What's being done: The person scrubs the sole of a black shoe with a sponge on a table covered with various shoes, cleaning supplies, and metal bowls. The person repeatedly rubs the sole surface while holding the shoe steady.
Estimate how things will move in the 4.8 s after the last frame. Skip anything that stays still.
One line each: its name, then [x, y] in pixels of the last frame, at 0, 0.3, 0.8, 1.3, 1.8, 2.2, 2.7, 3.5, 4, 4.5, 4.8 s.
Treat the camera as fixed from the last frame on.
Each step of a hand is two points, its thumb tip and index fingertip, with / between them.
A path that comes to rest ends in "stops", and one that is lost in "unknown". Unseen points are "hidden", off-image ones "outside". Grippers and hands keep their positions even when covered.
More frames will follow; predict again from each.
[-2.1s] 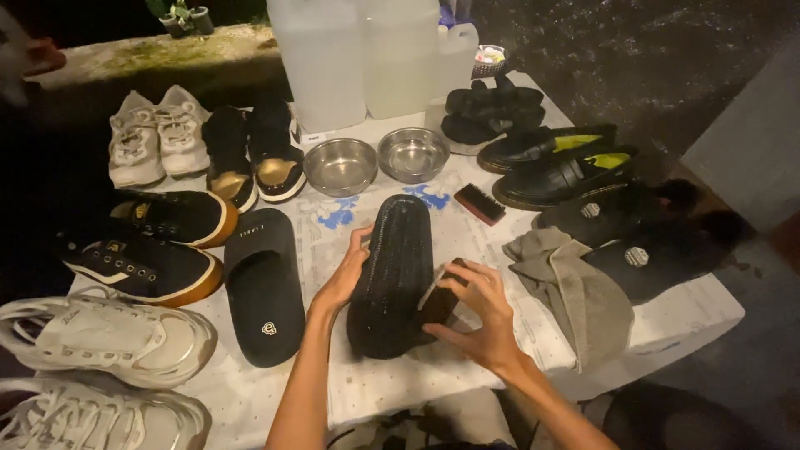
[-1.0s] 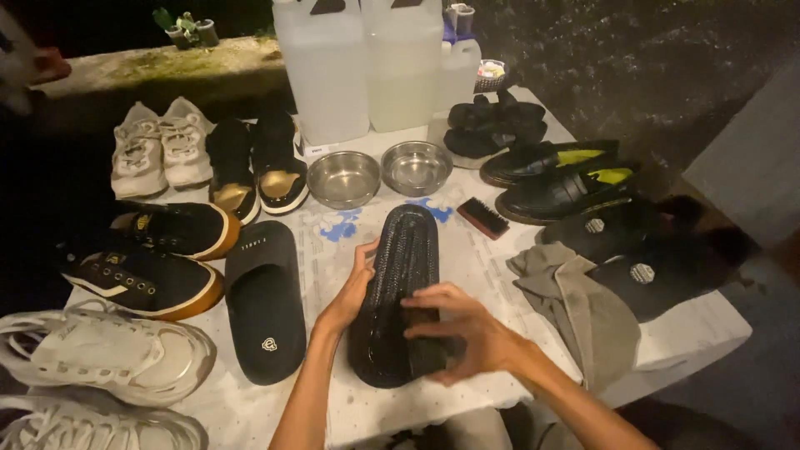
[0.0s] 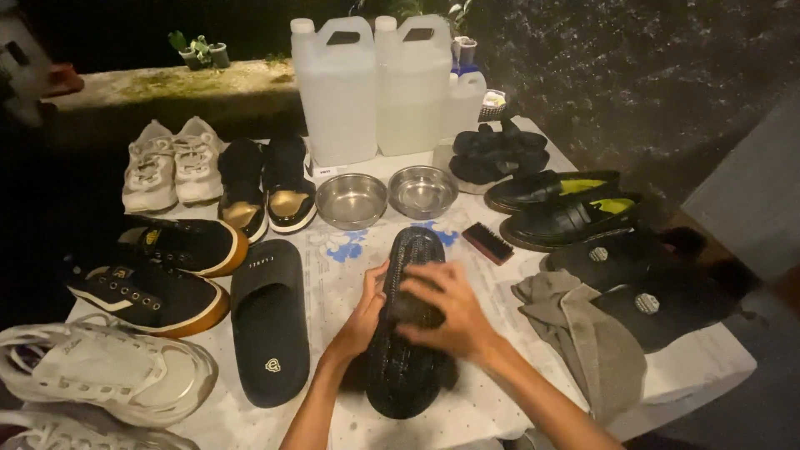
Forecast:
dark rectangular scrubbing sponge: [419, 304] [408, 278] [424, 275] [427, 283] [422, 343] [424, 246] [425, 248] [424, 290] [426, 294] [424, 293] [426, 274]
left hand: [379, 291]/[392, 262] [384, 290]/[390, 262] [383, 291]/[390, 265] [382, 289]/[389, 263] [382, 289]/[388, 254] [391, 291]/[387, 257] [395, 293]/[389, 255] [387, 287]/[391, 253] [388, 287]/[396, 253] [387, 283]/[397, 254] [386, 283]/[381, 250]
right hand: [402, 331]/[400, 289] [386, 296]/[397, 259] [401, 293]/[408, 256] [402, 302]/[413, 267] [404, 379]/[396, 333] [402, 245]/[424, 228] [399, 253]/[426, 230] [412, 318]/[401, 271] [404, 323]/[396, 280] [408, 324]/[402, 275] [416, 297]/[415, 251]

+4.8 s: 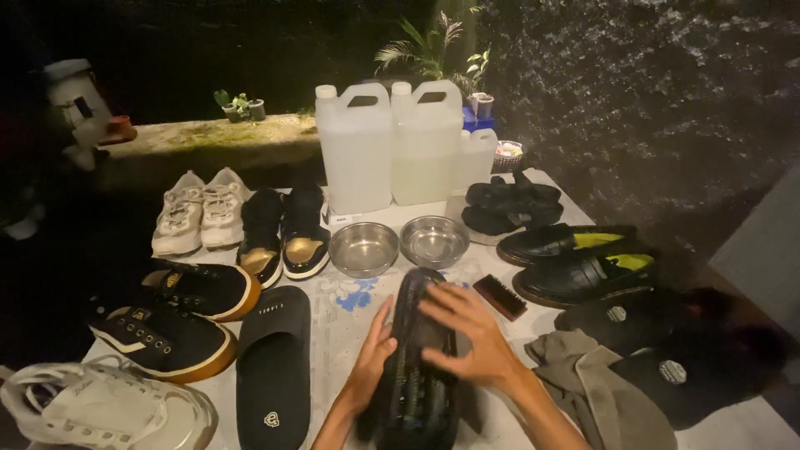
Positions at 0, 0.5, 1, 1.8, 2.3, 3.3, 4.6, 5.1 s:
black slide sandal with ridged sole: [416, 365] [418, 340] [405, 359] [395, 340] [393, 337] [402, 346] [397, 394] [396, 405]
dark rectangular scrubbing sponge: [432, 328] [443, 329] [436, 346] [436, 345] [428, 348] [433, 320] [409, 359] [415, 335]
left hand: [393, 335]/[390, 300] [398, 334]/[395, 311] [364, 352]/[360, 317] [382, 369]/[350, 292] [381, 363]/[354, 294] [379, 364]/[352, 297] [369, 342]/[389, 330] [357, 345]/[385, 330]
right hand: [422, 352]/[421, 304] [425, 353]/[421, 309] [424, 373]/[416, 323] [425, 373]/[412, 326] [416, 378]/[409, 333] [414, 342]/[419, 296] [410, 378]/[395, 339] [407, 368]/[398, 326]

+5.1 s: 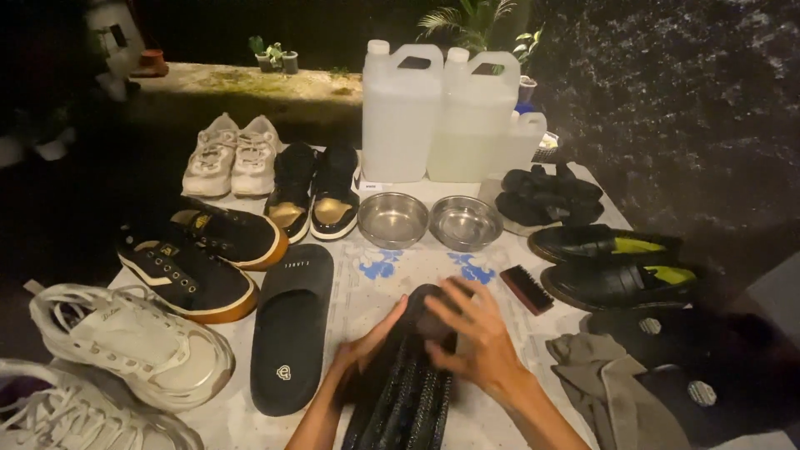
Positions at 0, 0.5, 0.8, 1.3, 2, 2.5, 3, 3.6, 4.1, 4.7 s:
black slide sandal with ridged sole: [402, 378] [406, 372] [403, 365] [401, 370] [404, 368] [404, 365] [405, 364] [401, 355] [405, 357] [403, 362]
dark rectangular scrubbing sponge: [441, 315] [451, 312] [443, 328] [444, 323] [431, 339] [451, 322] [457, 305] [452, 319] [463, 298] [457, 326]
left hand: [371, 314]/[400, 304] [397, 294]/[408, 303] [378, 297]/[408, 304] [402, 296]/[424, 304] [404, 322]/[409, 297] [399, 296]/[423, 308] [395, 294]/[429, 308] [390, 290]/[424, 305] [389, 310]/[398, 300] [385, 296]/[408, 301]
right hand: [427, 346]/[427, 304] [430, 333]/[432, 293] [427, 349]/[426, 306] [425, 345]/[425, 300] [420, 365]/[417, 319] [437, 351]/[438, 307] [437, 334]/[441, 291] [444, 345]/[439, 305] [444, 315]/[449, 278] [446, 354]/[440, 315]

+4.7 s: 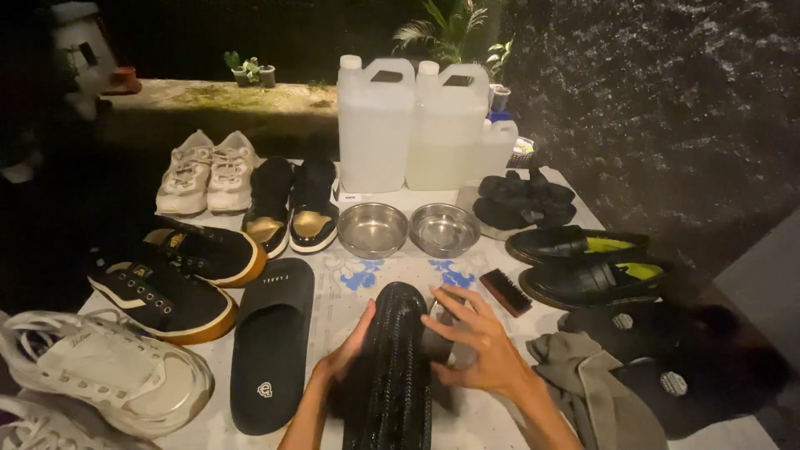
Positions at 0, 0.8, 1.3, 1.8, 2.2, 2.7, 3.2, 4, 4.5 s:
black slide sandal with ridged sole: [390, 373] [385, 374] [387, 380] [384, 387] [386, 391] [394, 392] [395, 390] [393, 394] [390, 401]
dark rectangular scrubbing sponge: [440, 333] [428, 352] [438, 339] [402, 366] [389, 395] [404, 356] [394, 367] [390, 409] [393, 418]
left hand: [369, 307]/[392, 311] [367, 317]/[380, 304] [376, 317]/[388, 309] [374, 305]/[395, 311] [383, 324]/[393, 310] [383, 323]/[387, 308] [380, 312]/[392, 321] [382, 299]/[410, 327] [382, 300]/[406, 341]
right hand: [431, 362]/[422, 322] [422, 380]/[413, 333] [428, 368]/[417, 321] [397, 406]/[386, 342] [389, 423]/[377, 351] [392, 386]/[377, 331] [385, 400]/[370, 355] [371, 446]/[357, 383] outside/[358, 399]

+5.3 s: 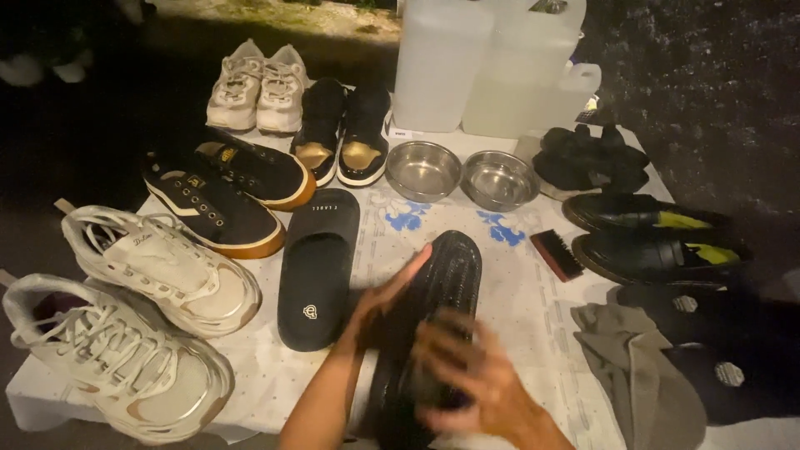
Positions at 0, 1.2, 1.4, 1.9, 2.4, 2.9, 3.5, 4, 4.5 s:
black slide sandal with ridged sole: [425, 337] [421, 338] [418, 331] [416, 333] [417, 337] [414, 332] stops
dark rectangular scrubbing sponge: [442, 366] [452, 352] [431, 385] [424, 408] [437, 389] [448, 385] [465, 268] [461, 306] [482, 270]
left hand: [431, 246]/[427, 284] [418, 273]/[422, 249] [411, 247]/[437, 261] [410, 238]/[447, 261] [377, 253]/[411, 249] [401, 264]/[409, 247] [404, 225]/[419, 243] [390, 264]/[419, 247] [403, 259]/[417, 247]
right hand: [412, 422]/[420, 353] [417, 384]/[429, 343] [411, 424]/[417, 364] [407, 447]/[407, 397] [418, 429]/[426, 371] [424, 441]/[426, 374] [450, 296]/[452, 252] [442, 346]/[449, 284] [462, 299]/[472, 252]

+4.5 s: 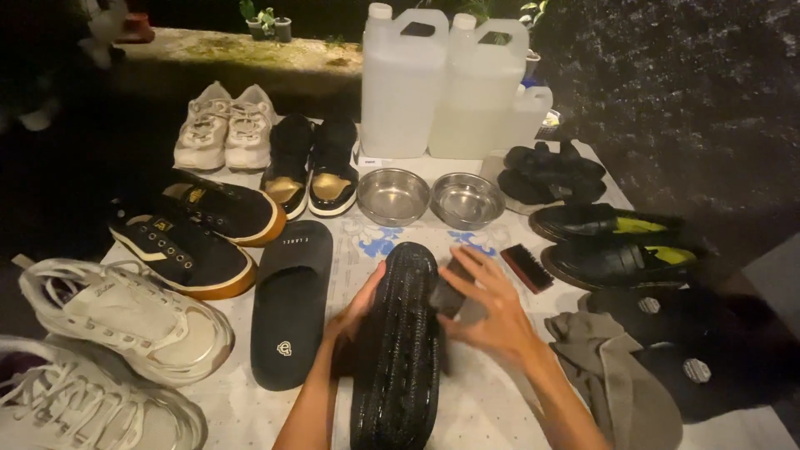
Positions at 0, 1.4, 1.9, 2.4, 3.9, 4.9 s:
dark rectangular scrubbing sponge: [454, 286] [426, 435] [437, 419] [452, 419] [434, 420] [438, 425]
left hand: [381, 281]/[395, 268] [381, 271]/[399, 264] [370, 256]/[384, 254] [365, 268]/[370, 257] stops
right hand: [438, 316]/[442, 269] outside/[406, 420] outside/[421, 408] outside/[440, 405] outside/[422, 413] outside/[422, 428]

